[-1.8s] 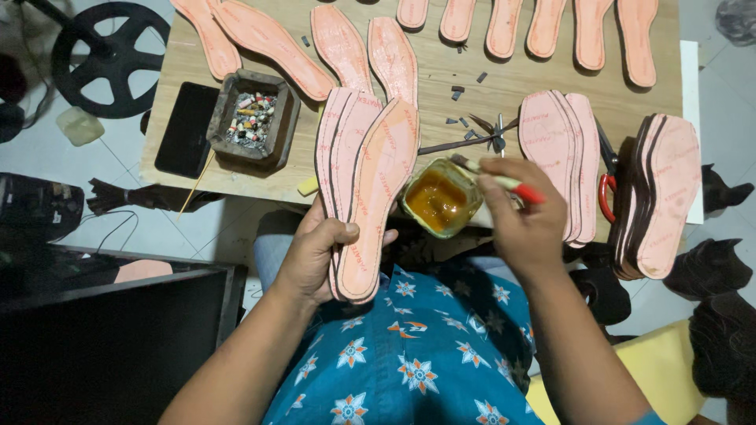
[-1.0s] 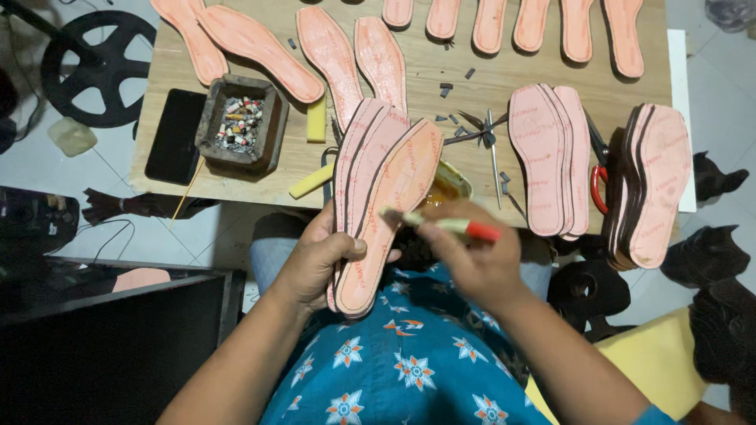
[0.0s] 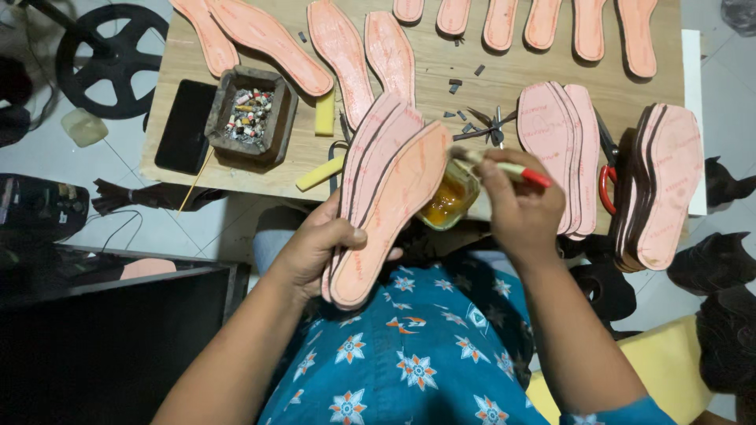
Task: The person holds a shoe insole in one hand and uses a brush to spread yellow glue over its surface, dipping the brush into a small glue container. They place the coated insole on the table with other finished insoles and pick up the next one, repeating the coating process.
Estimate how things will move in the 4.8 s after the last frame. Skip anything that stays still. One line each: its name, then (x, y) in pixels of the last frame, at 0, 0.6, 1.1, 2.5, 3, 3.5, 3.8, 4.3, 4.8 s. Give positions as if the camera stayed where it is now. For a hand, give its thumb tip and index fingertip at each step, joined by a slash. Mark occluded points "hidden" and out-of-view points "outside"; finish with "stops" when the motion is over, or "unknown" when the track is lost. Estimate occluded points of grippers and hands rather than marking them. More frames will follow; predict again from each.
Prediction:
glue brush with red-tipped handle: (502, 168) (500, 183) (539, 169) (505, 194) (467, 186) (514, 183) (479, 189) (541, 169) (511, 207)
small green glue container: (449, 198) (449, 198) (449, 198) (449, 198) (449, 198) (449, 198) (449, 198) (449, 198) (457, 170)
stack of pink insoles: (366, 183) (374, 209) (350, 185) (394, 83) (329, 160) (372, 203) (377, 206) (370, 205) (383, 191)
pink shoe insole: (389, 213) (393, 241) (377, 209) (440, 76) stops
pink shoe insole: hidden hidden hidden (402, 88) (343, 163) (378, 215) (385, 214) (377, 214) (391, 198)
left hand: (360, 238)/(382, 186) (358, 268)/(384, 214) (336, 229)/(380, 191) (416, 83)/(407, 70) (340, 180)/(351, 153) (372, 236)/(382, 194) (380, 243)/(393, 186) (366, 235)/(381, 195) (381, 216)/(388, 165)
right hand: (487, 171)/(488, 160) (493, 179)/(494, 164) (520, 166)/(524, 152) (504, 201)/(498, 187) (460, 194)/(462, 178) (500, 188)/(502, 162) (469, 182)/(474, 160) (525, 166)/(517, 162) (527, 180)/(506, 195)

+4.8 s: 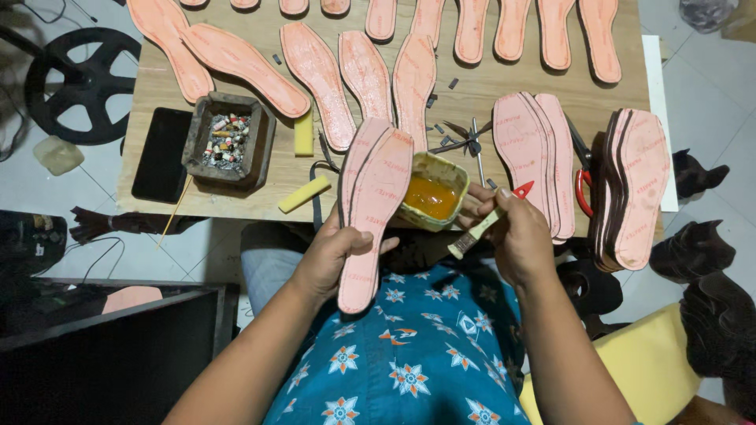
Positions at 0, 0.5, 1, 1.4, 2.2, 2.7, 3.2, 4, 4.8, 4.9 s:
glue brush with red-tipped handle: (490, 220) (457, 197) (484, 216) (511, 194) (473, 199) (451, 193) (474, 188) (403, 296) (437, 199) (445, 194)
stack of pink insoles: (364, 213) (351, 214) (341, 218) (360, 231) (340, 215) (320, 198) (362, 215) (337, 183) (314, 185) (313, 184)
pink shoe insole: (372, 218) (362, 220) (349, 225) (372, 241) (352, 221) (341, 205) (383, 230) (357, 190) (341, 194) (341, 191)
left hand: (363, 238)/(368, 185) (356, 241)/(362, 193) (339, 240)/(353, 204) (356, 263)/(376, 218) (344, 226)/(350, 186) (326, 235)/(331, 178) (364, 262)/(377, 192) (343, 210)/(348, 161) (323, 211)/(326, 162) (323, 208)/(327, 160)
right hand: (504, 193)/(485, 208) (449, 203)/(455, 195) (497, 205)/(491, 196) (496, 196)/(502, 181) (450, 213)/(448, 198) (440, 204)/(444, 187) (472, 190)/(472, 173) (395, 308)/(389, 289) (426, 209)/(429, 194) (435, 204)/(438, 188)

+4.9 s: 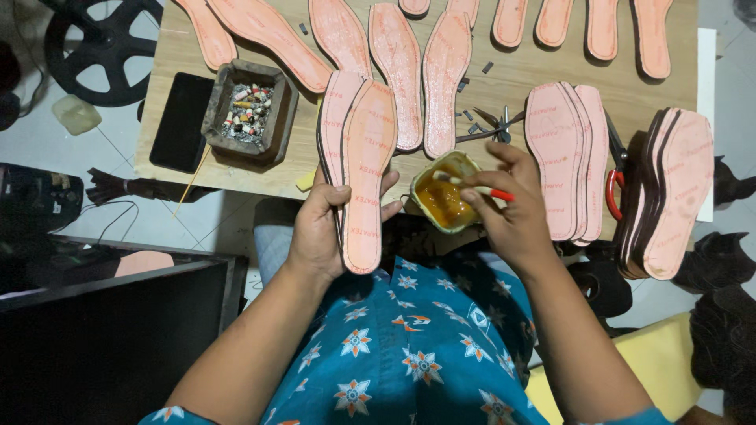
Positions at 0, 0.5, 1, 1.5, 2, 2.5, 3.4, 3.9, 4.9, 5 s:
glue brush with red-tipped handle: (475, 187) (499, 201) (474, 279) (470, 335) (510, 198) (464, 212) (586, 157) (502, 186) (536, 163) (551, 150)
stack of pink insoles: (338, 165) (379, 169) (365, 159) (361, 165) (363, 207) (357, 204) (357, 167) (377, 128) (358, 162) (363, 168)
pink shoe insole: (366, 175) (406, 187) (398, 175) (397, 181) (392, 235) (375, 232) (394, 197) (433, 115) (508, 82) (508, 82)
left hand: (347, 191)/(353, 140) (382, 209)/(398, 151) (380, 192)/(388, 137) (375, 199)/(381, 138) (364, 255)/(386, 186) (348, 250)/(374, 184) (358, 212)/(383, 170) (417, 147)/(417, 114) (376, 168)/(379, 152) (380, 174)/(386, 164)
right hand: (463, 196)/(468, 179) (498, 206)/(496, 189) (459, 285)/(458, 270) (456, 334)/(459, 317) (478, 209)/(483, 190) (462, 210)/(468, 192) (563, 148)/(559, 140) (479, 206)/(472, 162) (522, 168)/(513, 154) (538, 159)/(527, 147)

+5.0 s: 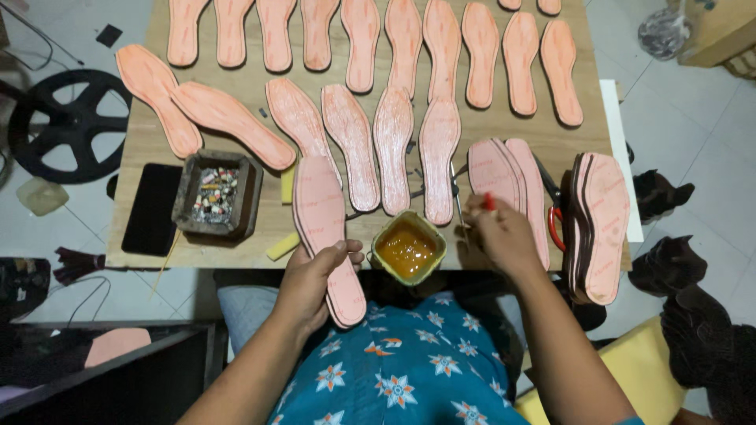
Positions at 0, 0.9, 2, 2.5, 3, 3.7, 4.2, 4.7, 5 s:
glue brush with red-tipped handle: (488, 204) (437, 240) (483, 224) (481, 232) (454, 243) (461, 217) (399, 271) (386, 317) (385, 302)
stack of pink insoles: (325, 241) (328, 234) (368, 269) (351, 268) (350, 266) (358, 269) (348, 253) (337, 223) (342, 215)
pink shoe insole: (330, 241) (334, 233) (374, 273) (358, 271) (357, 269) (364, 275) (355, 257) (345, 224) (350, 217)
left hand: (340, 245)/(346, 234) (340, 243)/(343, 228) (364, 309)/(374, 231) (344, 295)/(366, 246) (342, 296)/(364, 230) (354, 301)/(363, 221) (321, 238)/(358, 212) (321, 227)/(343, 184) (325, 220)/(345, 176)
right hand: (478, 213)/(468, 203) (437, 250)/(440, 235) (474, 227)/(472, 212) (463, 230)/(462, 214) (437, 246)/(439, 232) (443, 219)/(443, 205) (390, 284)/(384, 266) (383, 323)/(372, 309) (377, 314)/(369, 300)

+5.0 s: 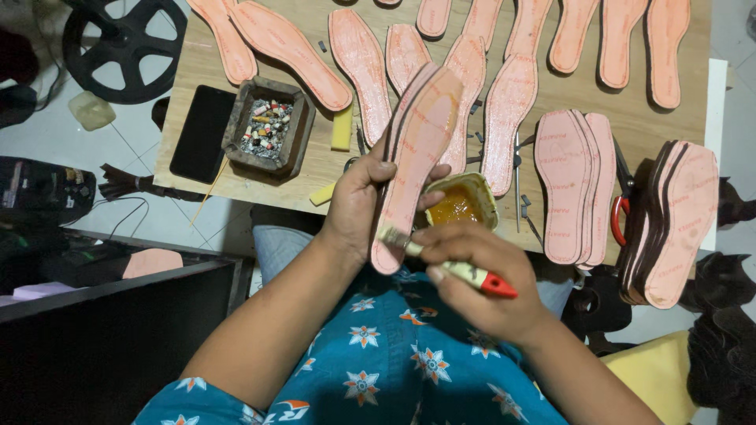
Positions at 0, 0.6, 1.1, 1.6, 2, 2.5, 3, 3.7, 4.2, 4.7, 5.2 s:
glue brush with red-tipped handle: (449, 263) (530, 210) (515, 170) (445, 260) (431, 301) (479, 214) (502, 184) (505, 161) (507, 177) (485, 236) (501, 217)
stack of pink insoles: (408, 165) (389, 173) (405, 192) (383, 168) (380, 160) (392, 194) (389, 205) (384, 210) (362, 195) (339, 158) (390, 180)
pink shoe insole: (416, 169) (397, 177) (413, 197) (394, 172) (391, 163) (402, 200) (398, 212) (392, 224) (377, 210) (367, 164) (429, 156)
left hand: (390, 167)/(416, 123) (366, 172)/(409, 137) (389, 204)/(413, 140) (371, 178)/(384, 123) (368, 165)/(379, 112) (378, 201)/(403, 148) (374, 213)/(403, 161) (367, 222)/(399, 172) (351, 207)/(378, 161) (344, 173)/(357, 130) (402, 176)/(395, 139)
right hand: (438, 275)/(431, 259) (511, 215)/(514, 196) (497, 176)/(497, 162) (429, 270)/(429, 253) (415, 296)/(411, 276) (446, 215)/(449, 202) (473, 183)/(477, 167) (499, 156)/(501, 146) (484, 180)/(486, 166) (453, 241)/(444, 235) (481, 238)/(476, 202)

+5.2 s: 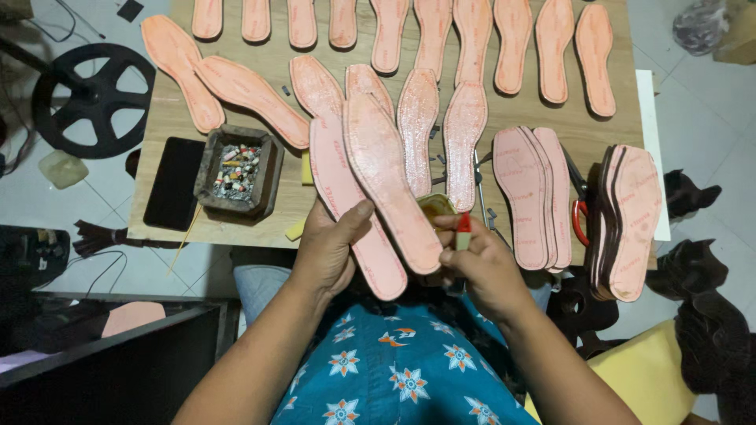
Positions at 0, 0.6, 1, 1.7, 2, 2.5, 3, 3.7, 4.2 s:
glue brush with red-tipped handle: (463, 233) (542, 208) (549, 208) (522, 171) (485, 144) (499, 132) (462, 225) (487, 219) (473, 234)
stack of pink insoles: (354, 210) (347, 230) (337, 236) (331, 244) (330, 247) (321, 250) (334, 254) (330, 262) (361, 277)
pink shoe insole: (391, 183) (505, 153) (499, 157) (499, 157) (502, 148) (496, 150) (493, 158) stops
left hand: (365, 205)/(356, 171) (328, 206)/(358, 201) (308, 205)/(355, 198) (303, 209)/(353, 197) (302, 214)/(349, 201) (290, 217)/(336, 202) (305, 219)/(356, 213) (318, 244)/(354, 227) (357, 280)/(380, 213)
right hand: (447, 254)/(439, 221) (527, 213)/(534, 195) (539, 211)/(544, 191) (506, 182)/(502, 163) (471, 152)/(483, 129) (481, 136)/(484, 125) (468, 226)/(466, 213) (509, 222)/(496, 212) (459, 241)/(461, 219)

